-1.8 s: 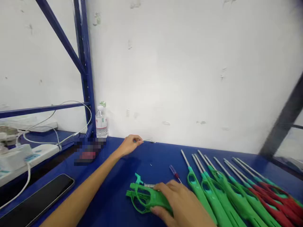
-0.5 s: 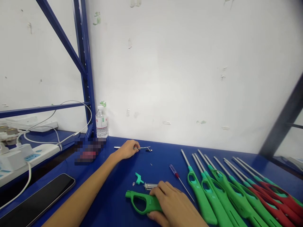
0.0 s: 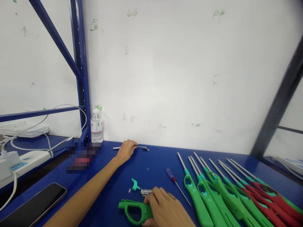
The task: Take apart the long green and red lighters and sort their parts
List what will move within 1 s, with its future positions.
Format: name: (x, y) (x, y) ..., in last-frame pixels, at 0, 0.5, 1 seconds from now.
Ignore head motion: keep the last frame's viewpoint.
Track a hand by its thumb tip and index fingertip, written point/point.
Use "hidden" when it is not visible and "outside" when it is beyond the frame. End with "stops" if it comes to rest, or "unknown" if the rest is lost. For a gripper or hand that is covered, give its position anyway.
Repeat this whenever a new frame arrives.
empty green lighter casing: (141, 212) (150, 198) (167, 153)
right hand: outside/(144, 203) (158, 206)/(149, 193) (167, 157)/(166, 151)

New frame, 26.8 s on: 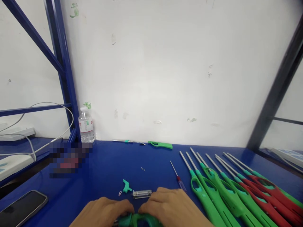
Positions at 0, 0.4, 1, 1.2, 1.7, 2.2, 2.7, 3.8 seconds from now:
long green lighter: (137, 220) (134, 221) (128, 225) (127, 226) (127, 223) (140, 226) outside (146, 226)
green lighter casing half: hidden hidden hidden hidden hidden (174, 198) (169, 185) (169, 185)
right hand: outside/(138, 218) outside/(140, 216) outside/(134, 217) outside/(131, 215) outside/(134, 218) (161, 179)/(161, 174) outside/(157, 215) (164, 215)/(158, 215)

